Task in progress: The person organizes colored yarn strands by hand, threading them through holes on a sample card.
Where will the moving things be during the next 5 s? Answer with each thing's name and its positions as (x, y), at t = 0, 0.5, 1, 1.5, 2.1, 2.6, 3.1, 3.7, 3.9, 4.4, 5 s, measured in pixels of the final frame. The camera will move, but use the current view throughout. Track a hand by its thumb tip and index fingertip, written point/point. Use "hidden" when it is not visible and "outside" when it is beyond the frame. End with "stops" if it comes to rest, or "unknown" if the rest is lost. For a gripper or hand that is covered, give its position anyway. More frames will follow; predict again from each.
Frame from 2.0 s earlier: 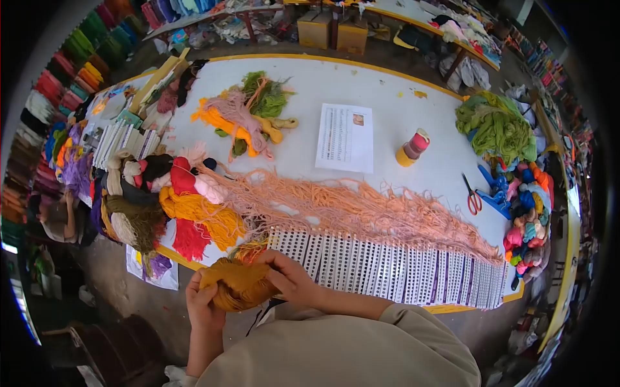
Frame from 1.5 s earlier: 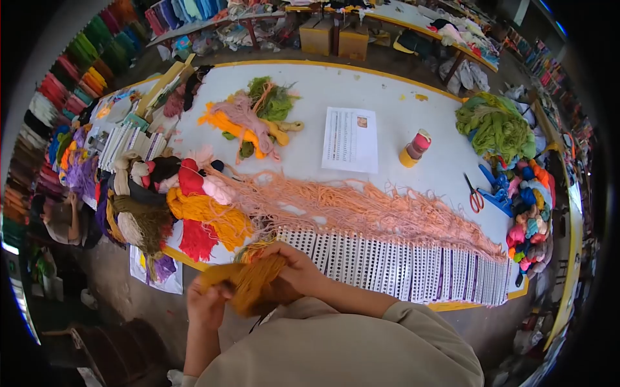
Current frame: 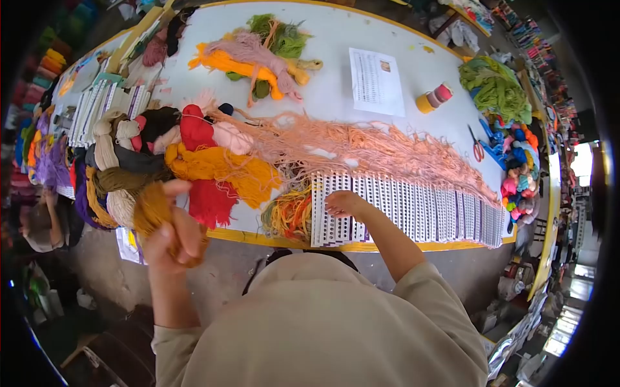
mustard yarn skein: (160, 218) (253, 180) (274, 182) (209, 191) (251, 187) (257, 181) (260, 181) (233, 169) (265, 169) (271, 192) (252, 207)
mustard yarn strand: hidden hidden hidden (382, 206) (365, 178) (371, 176) (376, 183) (299, 181) hidden hidden hidden
left hand: (159, 231)/(181, 175) (260, 163)/(277, 155) (303, 178)/(312, 171) (165, 165)/(170, 167) (312, 185)/(310, 191) (315, 184)/(311, 191) (319, 188)/(320, 188) (203, 150)/(211, 149) (277, 169)/(279, 157) (302, 199)/(306, 183) (278, 208)/(285, 199)
right hand: (327, 202)/(325, 201) (298, 176)/(296, 174) (319, 182)/(315, 184) (458, 201)/(457, 198) (322, 181)/(322, 179) (320, 180)/(322, 179) (317, 184)/(318, 180) (312, 188)/(314, 174) (303, 181)/(305, 171) (302, 205)/(305, 198) (293, 215)/(290, 216)

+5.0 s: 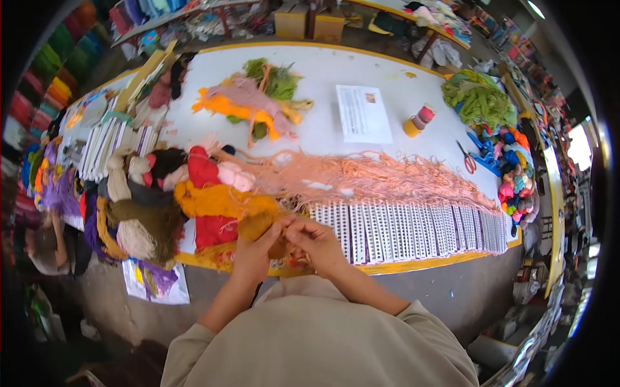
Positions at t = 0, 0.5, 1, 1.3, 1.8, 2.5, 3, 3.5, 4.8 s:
mustard yarn skein: (256, 227) (256, 231) (263, 234) (267, 234) (276, 230) (220, 228) (260, 219) (263, 218) (275, 208)
mustard yarn strand: hidden hidden hidden hidden hidden (412, 216) (368, 206) (369, 211) hidden
left hand: (278, 226)/(284, 219) (278, 224)/(290, 218) (281, 225)/(294, 220) (289, 226)/(298, 220) (300, 224)/(307, 220) (171, 205)/(176, 201) (313, 216)/(312, 222) (305, 214)/(306, 218) (289, 199)/(302, 193)
right hand: (292, 232)/(289, 234) (298, 229)/(293, 230) (313, 225)/(308, 233) (305, 237)/(302, 234) (315, 232)/(312, 230) (474, 210)/(471, 209) (319, 214)/(320, 213) (318, 215)/(321, 213) (303, 211)/(302, 210)

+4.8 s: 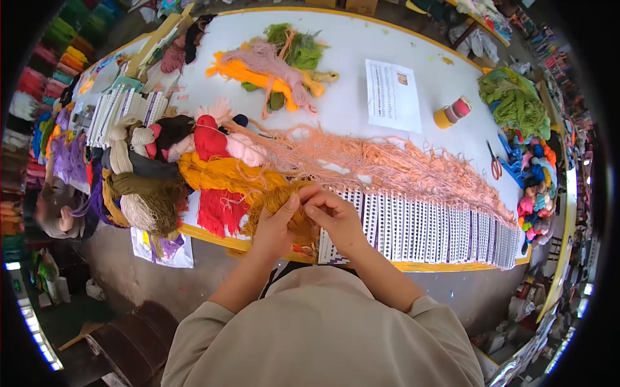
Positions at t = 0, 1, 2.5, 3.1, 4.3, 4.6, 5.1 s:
mustard yarn skein: (277, 203) (238, 207) (292, 188) (262, 181) (222, 225) (231, 232) (251, 230)
mustard yarn strand: hidden (401, 223) (385, 201) (308, 190) hidden hidden hidden
left hand: (294, 196)/(311, 187) (180, 181)/(185, 179) (334, 190)/(338, 193) (235, 169)/(233, 175) (242, 219)/(258, 203) (255, 230)/(269, 214) (280, 227)/(292, 214)
right hand: (309, 209)/(308, 207) (471, 223)/(468, 222) (335, 197)/(335, 197) (333, 192)/(335, 197) (278, 231)/(279, 219) (286, 230)/(284, 227) (306, 229)/(302, 231)

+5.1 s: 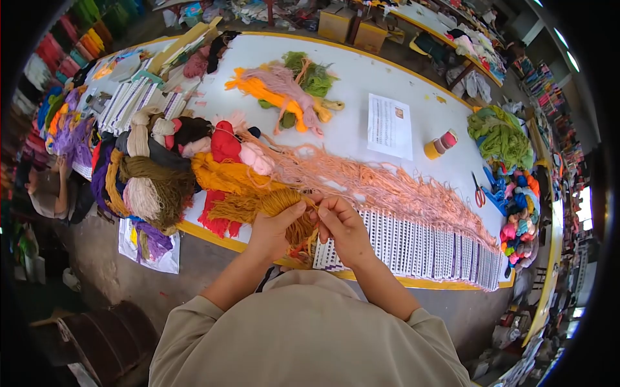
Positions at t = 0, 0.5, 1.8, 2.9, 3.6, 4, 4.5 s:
mustard yarn skein: (277, 206) (290, 202) (245, 203) (279, 202) (280, 207) (255, 182) (299, 188)
mustard yarn strand: hidden hidden (369, 218) (381, 218) (377, 222) (301, 198) hidden
left hand: (303, 204)/(313, 196) (316, 202)/(326, 198) (193, 169)/(195, 170) (331, 213)/(326, 222) (329, 221)/(327, 221) (227, 155)/(233, 157) (318, 185)/(331, 187)
right hand: (324, 208)/(319, 210) (325, 209)/(323, 207) (432, 220)/(428, 221) (335, 213)/(336, 211) (333, 217)/(335, 216) (330, 221)/(335, 217) (326, 201)/(326, 200)

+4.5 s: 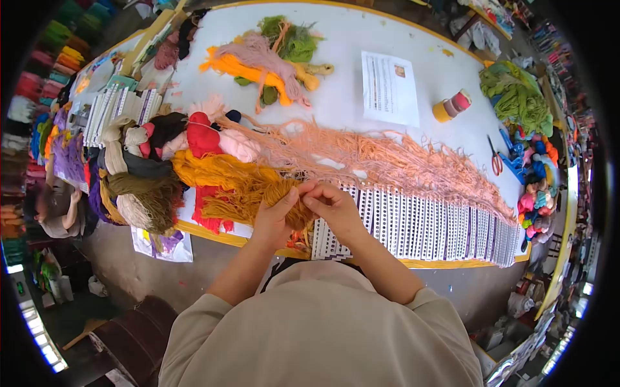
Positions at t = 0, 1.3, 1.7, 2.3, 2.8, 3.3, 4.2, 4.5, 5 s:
mustard yarn skein: (271, 193) (294, 210) (238, 203) (276, 191) (282, 184) (291, 183) (252, 179) (282, 177) (291, 207)
mustard yarn strand: hidden hidden (416, 222) (396, 194) (393, 199) (393, 198) (308, 185) hidden hidden
left hand: (292, 189)/(311, 184) (323, 205)/(333, 200) (180, 195)/(183, 200) (331, 190)/(326, 201) (328, 186)/(329, 189) (337, 186)/(340, 187) (220, 153)/(226, 156) (309, 176)/(309, 168) (321, 208)/(328, 198)
right hand: (307, 202)/(307, 200) (348, 209)/(344, 208) (476, 216)/(476, 216) (342, 189)/(341, 187) (340, 191)/(343, 191) (338, 193)/(338, 192) (337, 199)/(343, 195) (334, 192)/(337, 189) (333, 215)/(331, 210)

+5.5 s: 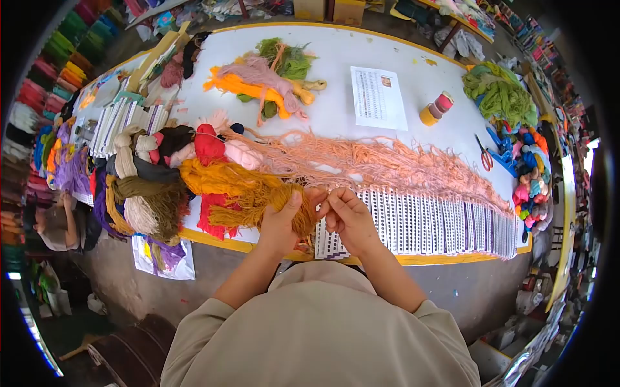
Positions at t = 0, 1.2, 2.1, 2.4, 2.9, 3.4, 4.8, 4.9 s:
mustard yarn skein: (277, 201) (267, 198) (285, 195) (288, 194) (293, 182) (262, 188) (304, 227) (290, 227)
mustard yarn strand: hidden (357, 204) (401, 195) (404, 198) (401, 205) hidden hidden hidden
left hand: (303, 195)/(314, 191) (225, 184)/(227, 183) (333, 196)/(331, 203) (332, 199)/(331, 203) (334, 198)/(337, 199) (228, 162)/(230, 166) (324, 227)/(336, 224) (321, 224)/(337, 225)
right hand: (333, 198)/(328, 200) (429, 200)/(425, 201) (339, 196)/(340, 195) (338, 198)/(338, 192) (338, 197)/(341, 195) (334, 204)/(340, 200) (333, 238)/(329, 239) (331, 238)/(328, 238)

